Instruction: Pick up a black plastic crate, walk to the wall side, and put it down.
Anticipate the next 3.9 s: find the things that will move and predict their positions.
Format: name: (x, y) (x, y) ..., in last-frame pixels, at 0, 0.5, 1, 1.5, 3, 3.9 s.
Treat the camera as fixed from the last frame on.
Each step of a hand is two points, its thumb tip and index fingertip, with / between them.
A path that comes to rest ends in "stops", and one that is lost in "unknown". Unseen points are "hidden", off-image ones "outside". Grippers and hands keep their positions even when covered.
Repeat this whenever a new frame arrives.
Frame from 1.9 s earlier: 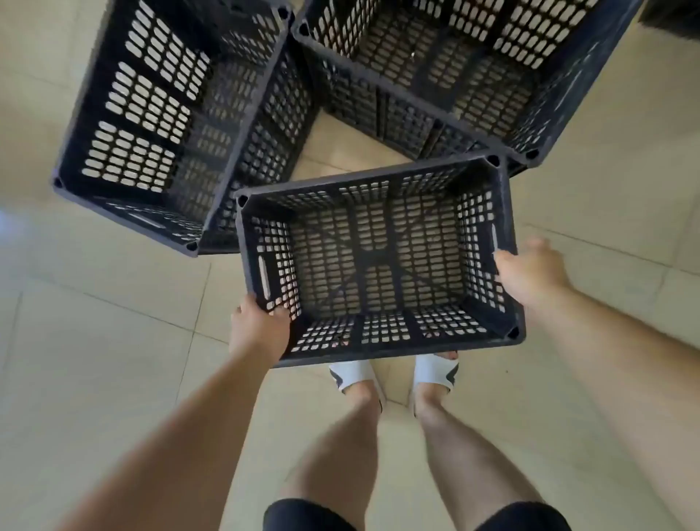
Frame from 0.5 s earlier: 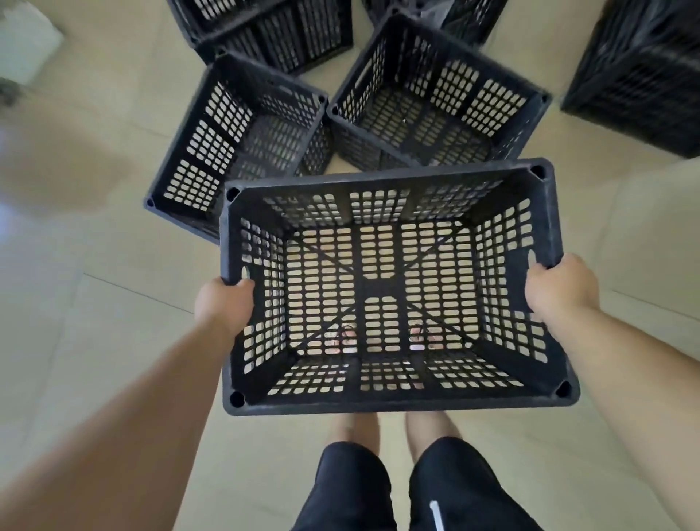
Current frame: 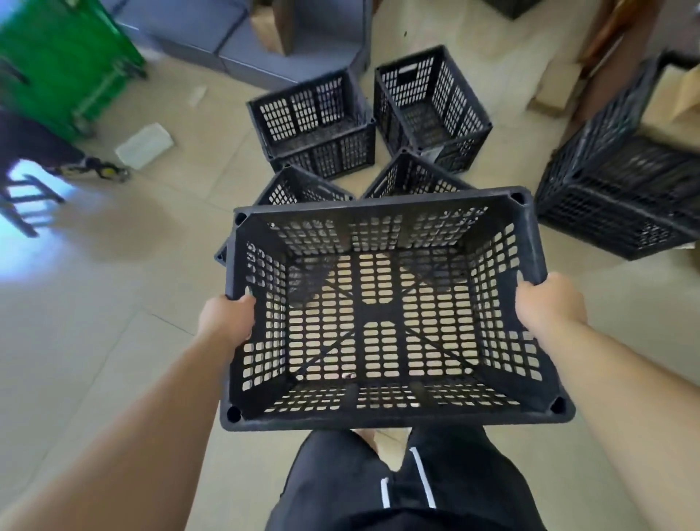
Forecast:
black plastic crate: (388, 312) (398, 360) outside outside hidden hidden
left hand: (244, 301)/(248, 313) (212, 418)/(226, 433) outside outside unknown
right hand: (532, 279)/(534, 286) (512, 244)/(519, 233) (349, 366)/(353, 339) outside unknown

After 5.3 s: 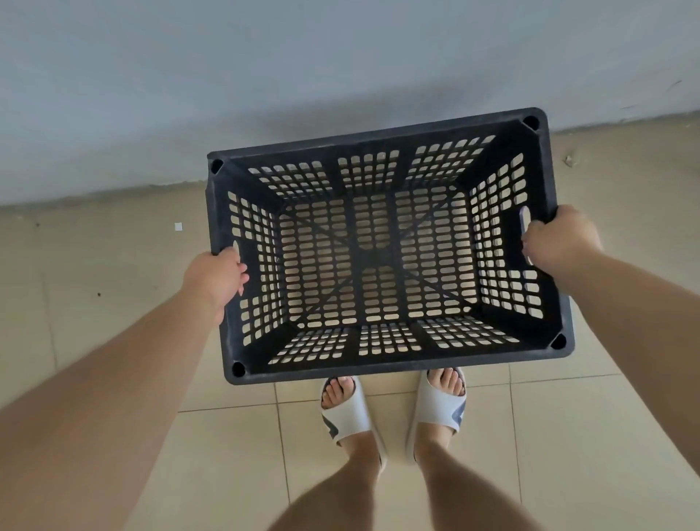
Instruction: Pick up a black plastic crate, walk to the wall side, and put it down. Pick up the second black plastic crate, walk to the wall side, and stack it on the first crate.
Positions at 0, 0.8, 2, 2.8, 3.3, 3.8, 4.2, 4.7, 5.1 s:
black plastic crate: (385, 250) (390, 233) hidden hidden hidden hidden hidden hidden hidden
left hand: (228, 249)/(234, 258) (281, 280)/(253, 258) unknown
right hand: (533, 223)/(539, 223) (529, 238)/(560, 214) unknown

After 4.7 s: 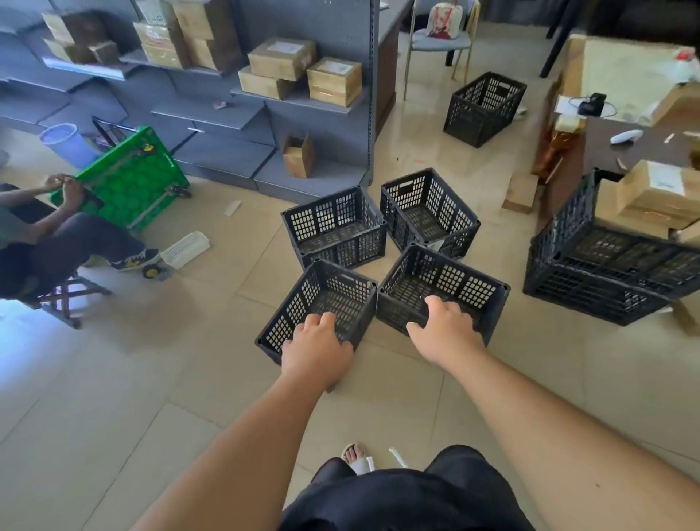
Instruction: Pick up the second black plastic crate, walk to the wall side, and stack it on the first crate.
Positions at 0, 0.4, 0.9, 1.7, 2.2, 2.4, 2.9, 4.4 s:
black plastic crate with chipped rim: (317, 315) (317, 315) (317, 315) (317, 315) (317, 315) (317, 315) (321, 318) (294, 283)
left hand: (345, 339)/(332, 319) (341, 275)/(326, 262) (317, 256)/(298, 259) (291, 296)/(283, 307) (293, 327)/(289, 334) (289, 338)/(284, 346) (286, 356)/(288, 359) (243, 359)/(255, 360)
right hand: (410, 318)/(429, 297) (398, 253)/(412, 241) (346, 211)/(353, 206) (324, 238)/(329, 234) (334, 263)/(338, 259) (337, 269)/(341, 262) (336, 270)/(340, 270) (295, 198)/(299, 198)

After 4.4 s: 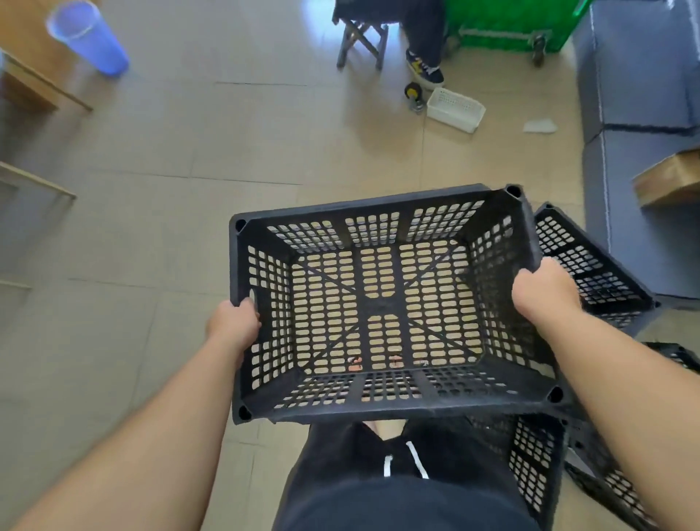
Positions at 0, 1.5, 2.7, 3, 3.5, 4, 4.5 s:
black plastic crate with chipped rim: (388, 307) outside outside outside outside outside outside
left hand: (244, 301)/(253, 312) outside outside outside outside outside outside
right hand: (529, 269)/(536, 270) outside outside outside outside outside outside

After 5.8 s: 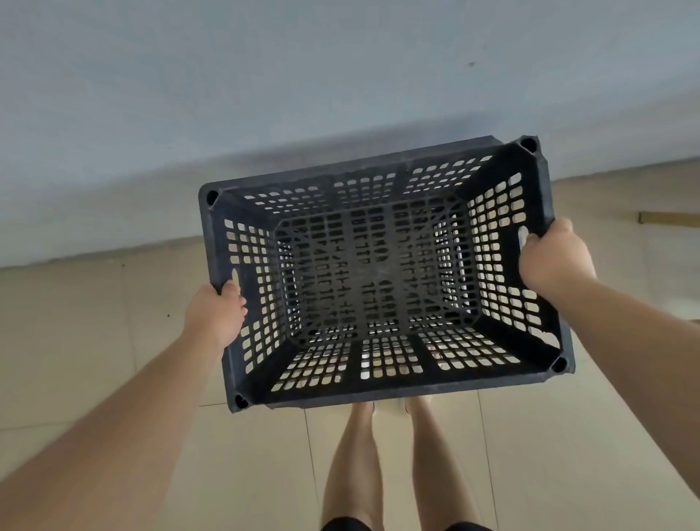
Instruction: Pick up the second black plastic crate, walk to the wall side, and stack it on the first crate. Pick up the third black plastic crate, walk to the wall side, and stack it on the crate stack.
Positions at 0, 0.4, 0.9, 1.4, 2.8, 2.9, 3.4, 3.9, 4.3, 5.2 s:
black plastic crate with chipped rim: (383, 274) (374, 289) (373, 284) (381, 289) hidden hidden hidden hidden hidden hidden
left hand: (228, 281)/(238, 295) (222, 297)/(230, 309) (221, 288)/(226, 297) (255, 333)/(220, 300) unknown
right hand: (538, 235)/(545, 235) (526, 258)/(534, 252) (523, 247)/(533, 247) (508, 276)/(540, 248) unknown

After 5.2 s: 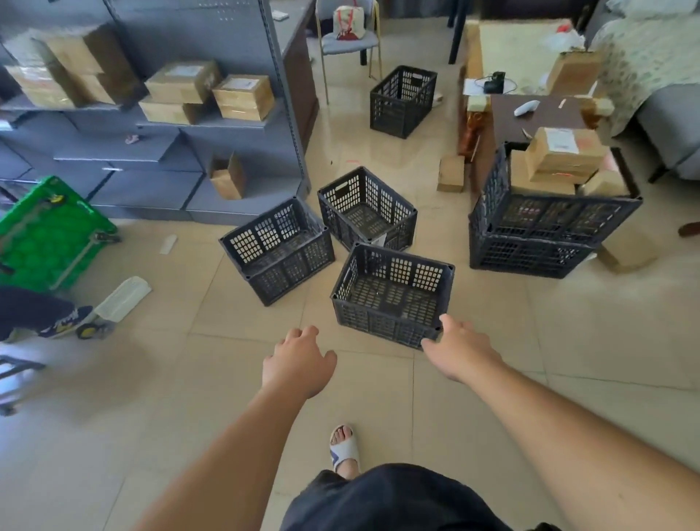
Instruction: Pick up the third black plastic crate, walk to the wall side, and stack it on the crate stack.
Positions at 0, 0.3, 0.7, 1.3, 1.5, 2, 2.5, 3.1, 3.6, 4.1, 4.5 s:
black plastic crate: (394, 296) (394, 296) (394, 296) (394, 296) (394, 296) (394, 296) (395, 294) (400, 289) (423, 272) (457, 262) (476, 277)
left hand: (331, 349)/(316, 327) (333, 277)/(325, 261) (363, 227)/(354, 221) (361, 217)/(355, 218) (365, 219)/(360, 220) (357, 256)/(351, 257) (350, 266)/(348, 270) (356, 255)/(355, 258) (377, 214)/(375, 222) (429, 185)/(419, 193) (484, 181)/(469, 191)
right hand: (423, 332)/(441, 316) (416, 284)/(432, 282) (451, 246)/(460, 254) (441, 225)/(451, 237) (435, 233)/(445, 245) (435, 273)/(446, 280) (443, 291)/(449, 295) (453, 288)/(456, 294) (500, 274)/(501, 281) (556, 288)/(557, 302) (546, 330)/(542, 349)

